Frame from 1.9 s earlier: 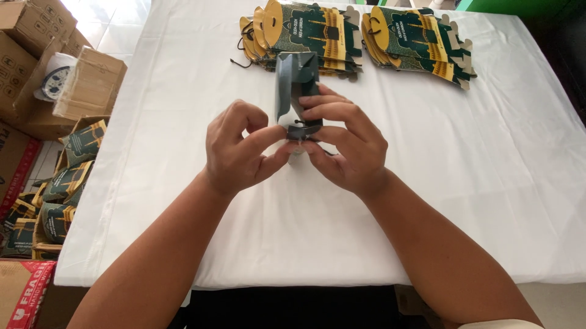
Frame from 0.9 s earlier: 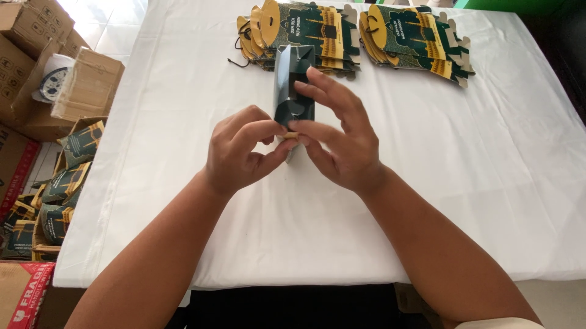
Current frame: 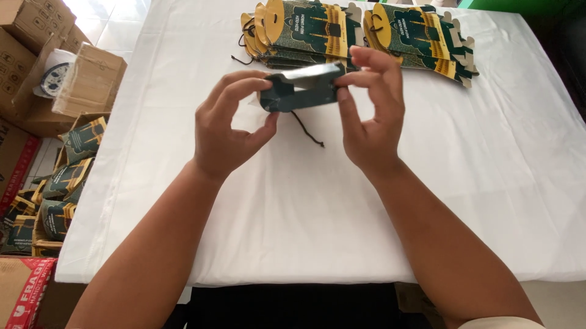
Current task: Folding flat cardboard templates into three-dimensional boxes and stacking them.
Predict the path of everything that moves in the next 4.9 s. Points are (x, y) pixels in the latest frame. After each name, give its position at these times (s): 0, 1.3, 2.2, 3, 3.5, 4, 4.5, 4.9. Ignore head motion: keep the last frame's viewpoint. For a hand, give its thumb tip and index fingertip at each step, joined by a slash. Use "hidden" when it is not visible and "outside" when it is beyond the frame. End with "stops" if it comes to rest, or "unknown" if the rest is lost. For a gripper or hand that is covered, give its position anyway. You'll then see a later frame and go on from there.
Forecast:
green and gold cardboard gift box: (302, 89) (311, 111) (309, 98) (296, 109) (282, 95) (291, 89) (291, 94) (309, 132)
left hand: (274, 107)/(266, 85) (301, 130)/(274, 122) (291, 120)/(264, 119) (306, 124)/(304, 113) (288, 112)/(284, 94) (268, 105)/(258, 77) (297, 159)/(263, 70) (310, 182)/(304, 127)
right hand: (343, 88)/(337, 82) (313, 113)/(313, 116) (346, 110)/(318, 84) (307, 116)/(305, 102) (309, 112)/(313, 93) (322, 102)/(334, 81) (292, 151)/(306, 101) (336, 117)/(331, 100)

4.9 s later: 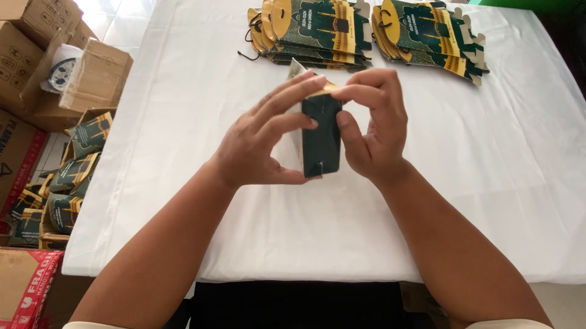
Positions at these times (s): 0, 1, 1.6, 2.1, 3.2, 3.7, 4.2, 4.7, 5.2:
green and gold cardboard gift box: (318, 128) (310, 118) (312, 118) (299, 102) (313, 109) (304, 58) (328, 76) (292, 98) (313, 134)
left hand: (318, 179)/(313, 123) (316, 158)/(294, 124) (318, 158)/(296, 125) (307, 145)/(253, 52) (302, 141)/(294, 102) (272, 98)/(255, 70) (304, 123)/(280, 87) (308, 130)/(268, 69) (320, 145)/(307, 98)
right hand: (346, 113)/(340, 96) (317, 118)/(325, 95) (313, 123)/(326, 93) (314, 128)/(330, 85) (326, 133)/(334, 99) (314, 131)/(326, 97) (354, 80)/(367, 49) (347, 115)/(316, 81) (345, 109)/(338, 96)

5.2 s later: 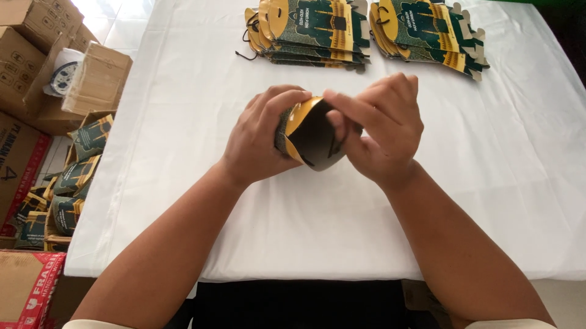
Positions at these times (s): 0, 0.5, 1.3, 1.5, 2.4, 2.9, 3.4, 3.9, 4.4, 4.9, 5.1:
green and gold cardboard gift box: (309, 133) (294, 102) (295, 106) (294, 108) (296, 109) (296, 115) (296, 115) (295, 116) (297, 116) (303, 117) (301, 111)
left hand: (317, 144)/(302, 96) (314, 138)/(275, 75) (276, 101)/(275, 73) (272, 100)/(271, 82) (278, 105)/(269, 94) (277, 104)/(274, 80) (281, 110)/(281, 92) (280, 98)/(283, 97) (290, 101)/(296, 100) (293, 101)/(297, 100) (300, 118)/(269, 68)
right hand: (340, 107)/(333, 94) (334, 117)/(333, 102) (322, 97)/(328, 59) (327, 96)/(322, 74) (323, 103)/(327, 78) (324, 101)/(334, 54) (320, 103)/(331, 86) (318, 101)/(326, 95) (315, 104)/(315, 95) (342, 93)/(347, 94) (317, 115)/(344, 73)

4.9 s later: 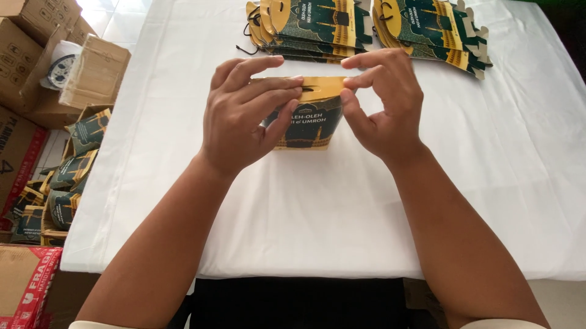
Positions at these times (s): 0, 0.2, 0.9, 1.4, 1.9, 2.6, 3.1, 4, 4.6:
green and gold cardboard gift box: (306, 112) (304, 106) (29, 77) hidden hidden hidden hidden hidden hidden
green and gold cardboard gift box: (319, 17) (319, 17) (319, 17) (319, 17) (319, 17) (318, 2) (292, 88) (294, 70) (307, 77)
left hand: (296, 95)/(299, 95) (302, 113)/(272, 61) (15, 87)/outside (98, 74)/(77, 62) (304, 124)/(301, 102) (303, 123)/(300, 98) (254, 80)/(272, 78) (312, 108)/(270, 58) (309, 112)/(250, 41)
right hand: (346, 89)/(350, 89) (320, 110)/(348, 68) (314, 120)/(323, 65) (313, 126)/(317, 85) (336, 83)/(344, 61) (348, 23)/(337, 11) (319, 77)/(326, 85) (314, 99)/(334, 42) (329, 88)/(324, 64)

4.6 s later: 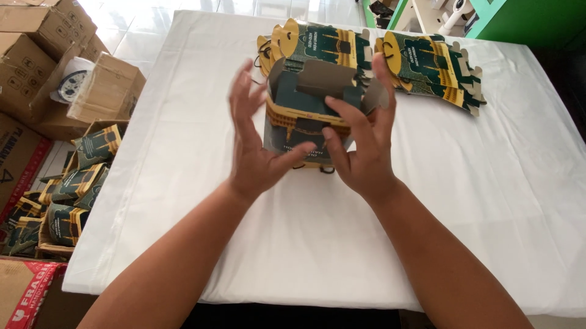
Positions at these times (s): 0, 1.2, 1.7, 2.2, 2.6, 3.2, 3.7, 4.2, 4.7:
green and gold cardboard gift box: (311, 114) (308, 118) (312, 120) (311, 119) (315, 119) (316, 118) (324, 96) (320, 102) (309, 115)
left hand: (312, 146)/(261, 82) (267, 107)/(273, 104) (311, 160)/(313, 112) (302, 149)/(292, 108) (299, 151)/(300, 136) (282, 135)/(251, 70) (289, 124)/(275, 88) (313, 149)/(313, 117) (313, 156)/(311, 129)
right hand: (331, 124)/(327, 102) (353, 126)/(332, 116) (327, 155)/(339, 116) (325, 139)/(320, 121) (323, 141)/(310, 134) (300, 179)/(339, 129) (350, 113)/(370, 84) (332, 130)/(323, 107) (319, 148)/(327, 133)

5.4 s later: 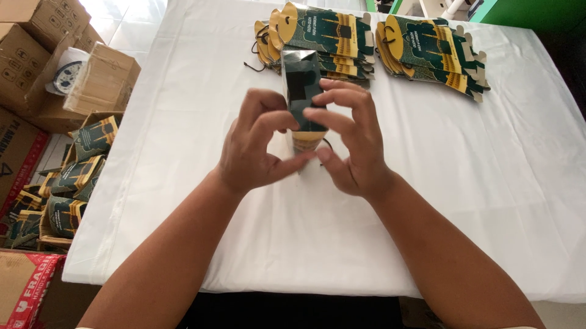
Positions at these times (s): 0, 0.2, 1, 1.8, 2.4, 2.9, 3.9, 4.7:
green and gold cardboard gift box: (305, 101) (304, 92) (317, 115) (321, 113) (311, 105) (305, 113) (298, 100) (305, 109)
left hand: (319, 152)/(295, 123) (305, 121)/(277, 101) (307, 136)/(274, 123) (305, 139)/(276, 132) (294, 124)/(292, 97) (315, 137)/(312, 114) (283, 116)/(270, 94) (314, 155)/(289, 108)
right hand: (315, 153)/(308, 117) (319, 156)/(314, 113) (317, 117)/(320, 113) (317, 124)/(324, 132) (338, 114)/(328, 89) (320, 120)/(317, 104) (323, 113)/(332, 98) (339, 145)/(316, 105)

